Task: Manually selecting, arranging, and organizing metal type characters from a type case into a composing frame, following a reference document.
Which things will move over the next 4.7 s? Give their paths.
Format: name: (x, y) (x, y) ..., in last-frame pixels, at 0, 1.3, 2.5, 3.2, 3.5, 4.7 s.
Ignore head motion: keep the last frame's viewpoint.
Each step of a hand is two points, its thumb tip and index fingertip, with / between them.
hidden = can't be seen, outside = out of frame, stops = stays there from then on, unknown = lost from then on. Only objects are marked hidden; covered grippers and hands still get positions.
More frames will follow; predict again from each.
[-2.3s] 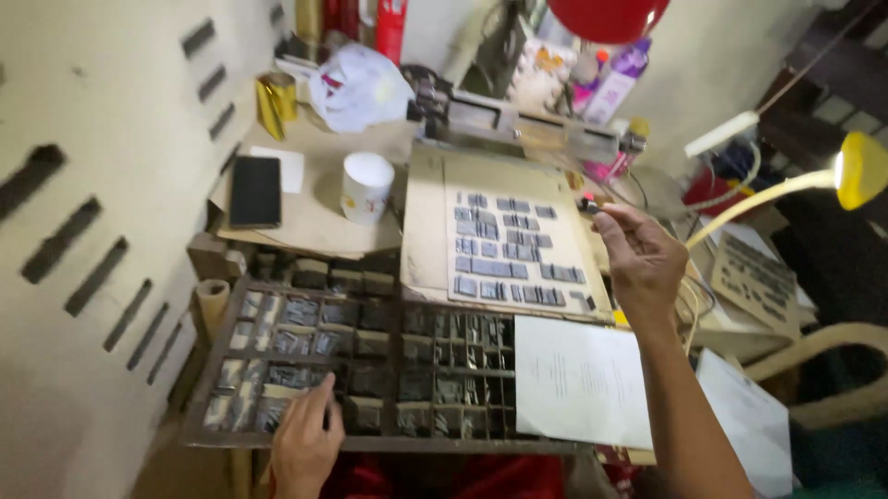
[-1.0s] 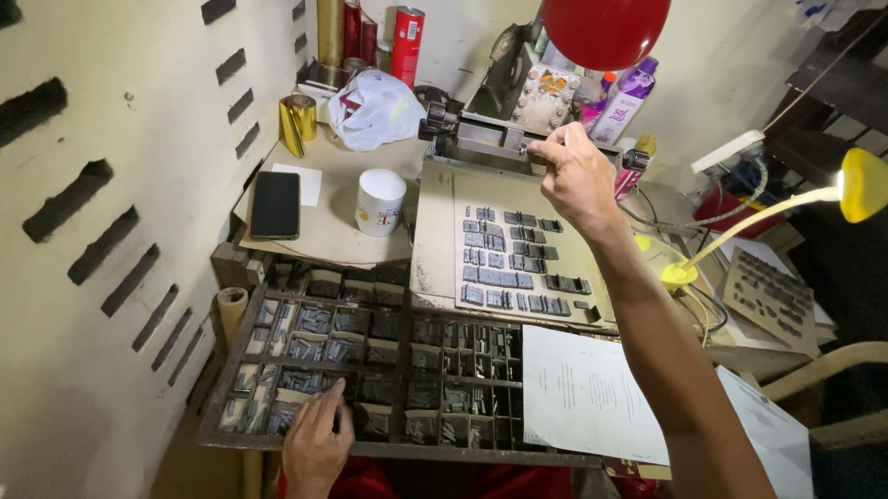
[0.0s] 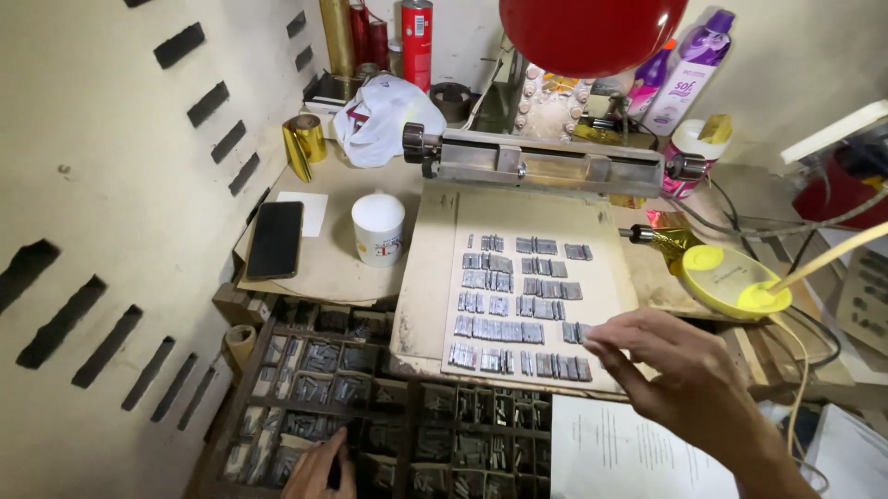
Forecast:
left hand: (348, 452)/(349, 427) (349, 440)/(349, 427) (352, 451)/(357, 441) outside outside outside
right hand: (593, 359)/(587, 339) (769, 307)/(761, 292) outside (518, 429)/(514, 423) (504, 415)/(504, 410) outside

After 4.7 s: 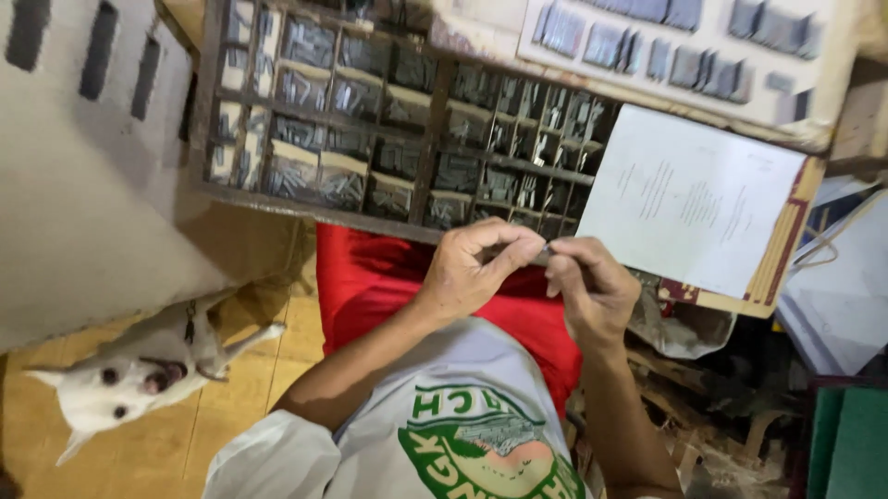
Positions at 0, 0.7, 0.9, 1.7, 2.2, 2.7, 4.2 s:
small metal type piece: (547, 248) outside outside hidden hidden hidden hidden
left hand: (536, 245)/(538, 245) (437, 182)/(436, 158) (438, 187)/(440, 165) (416, 244)/(421, 240) (401, 259)/(415, 250) (397, 259)/(418, 244) (434, 233)/(439, 227)
right hand: (552, 258)/(552, 245) outside outside (464, 219)/(468, 212) (383, 184)/(378, 178) (338, 179)/(338, 178) (449, 231)/(450, 228)

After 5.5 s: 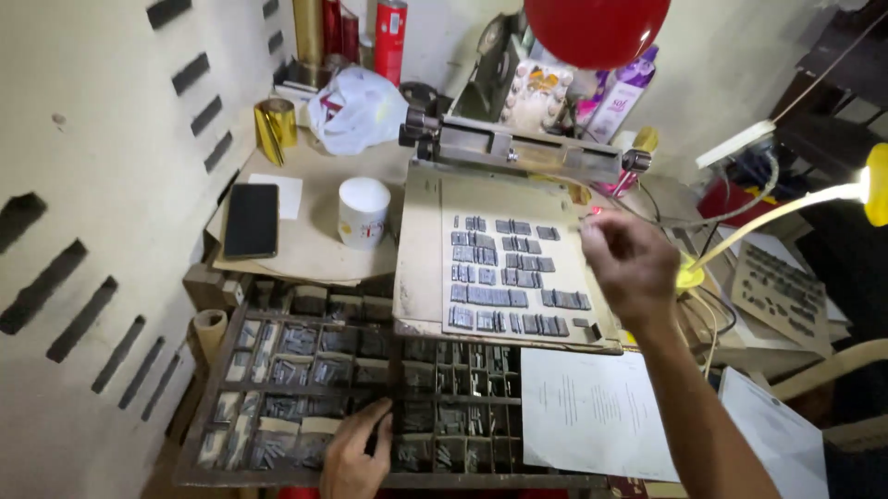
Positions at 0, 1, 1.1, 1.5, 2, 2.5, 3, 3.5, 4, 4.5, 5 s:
small metal type piece: (581, 222) (518, 153) stops
dark metal spacer block: (595, 331) (595, 331) (595, 331) (595, 331) (598, 232) (521, 151) (520, 153) hidden hidden hidden hidden
left hand: (387, 419)/(388, 398) (389, 427)/(393, 404) (388, 426)/(392, 404) (390, 429)/(399, 411) (394, 436)/(399, 410) (391, 435)/(396, 411) (389, 433)/(394, 410) (386, 432)/(391, 412) (399, 421)/(408, 410) (396, 419)/(409, 412) (403, 435)/(414, 424)
right hand: (584, 233)/(580, 241) (532, 150)/(525, 135) (544, 152)/(538, 135) (610, 318)/(609, 324) (602, 246)/(600, 241) (524, 148)/(522, 156) (545, 158)/(525, 152) (593, 205)/(564, 195) outside (466, 478)/(466, 477) (468, 474)/(467, 474)

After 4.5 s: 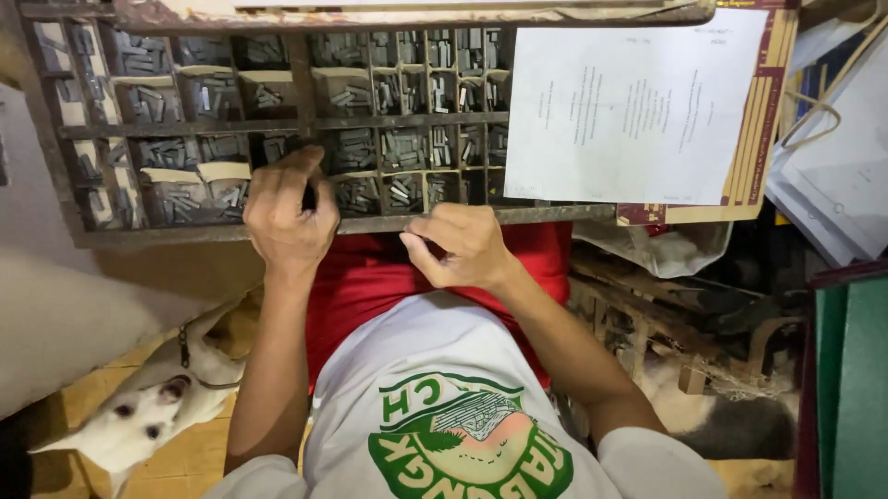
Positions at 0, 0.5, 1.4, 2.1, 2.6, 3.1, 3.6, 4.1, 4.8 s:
small metal type piece: hidden hidden hidden (389, 184) (369, 172) hidden hidden hidden hidden
left hand: (307, 167)/(321, 156) (321, 186)/(330, 173) (335, 214)/(339, 206) (377, 178)/(383, 155) (322, 201)/(342, 153) (243, 165)/(231, 137) (246, 167)/(233, 141) (324, 254)/(318, 238) (310, 255)/(330, 231)
right hand: (405, 238)/(408, 235) (406, 234)/(406, 233) (424, 79)/(428, 85) (400, 193)/(388, 169) (421, 180)/(406, 178) unknown

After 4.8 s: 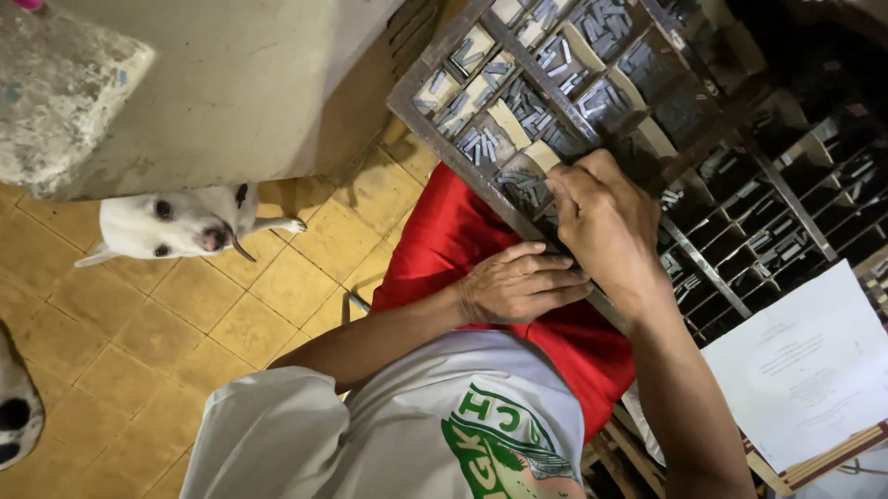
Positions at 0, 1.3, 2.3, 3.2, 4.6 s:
left hand: (564, 298)/(588, 292) (558, 301)/(588, 296) (571, 302)/(595, 292) (538, 307)/(569, 275) (519, 160)/(549, 161)
right hand: (550, 182)/(552, 177) (522, 186)/(530, 182) (529, 191)/(536, 178) (525, 198)/(522, 173) (680, 277)/(685, 273)

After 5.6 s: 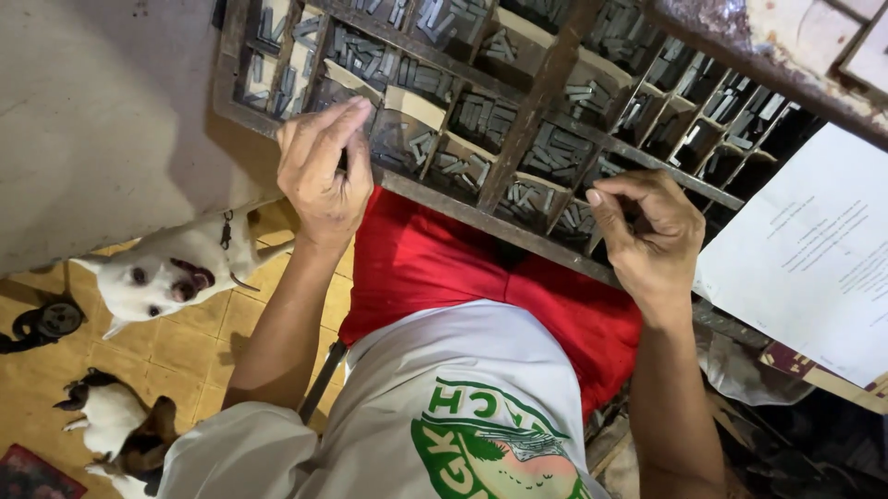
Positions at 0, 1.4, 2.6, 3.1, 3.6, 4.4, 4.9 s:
right hand: (593, 187)/(595, 182) (557, 189)/(547, 197) (543, 159)/(557, 161) (547, 156)/(550, 164) (573, 209)/(568, 217) (542, 200)/(541, 200) (563, 220)/(557, 211)

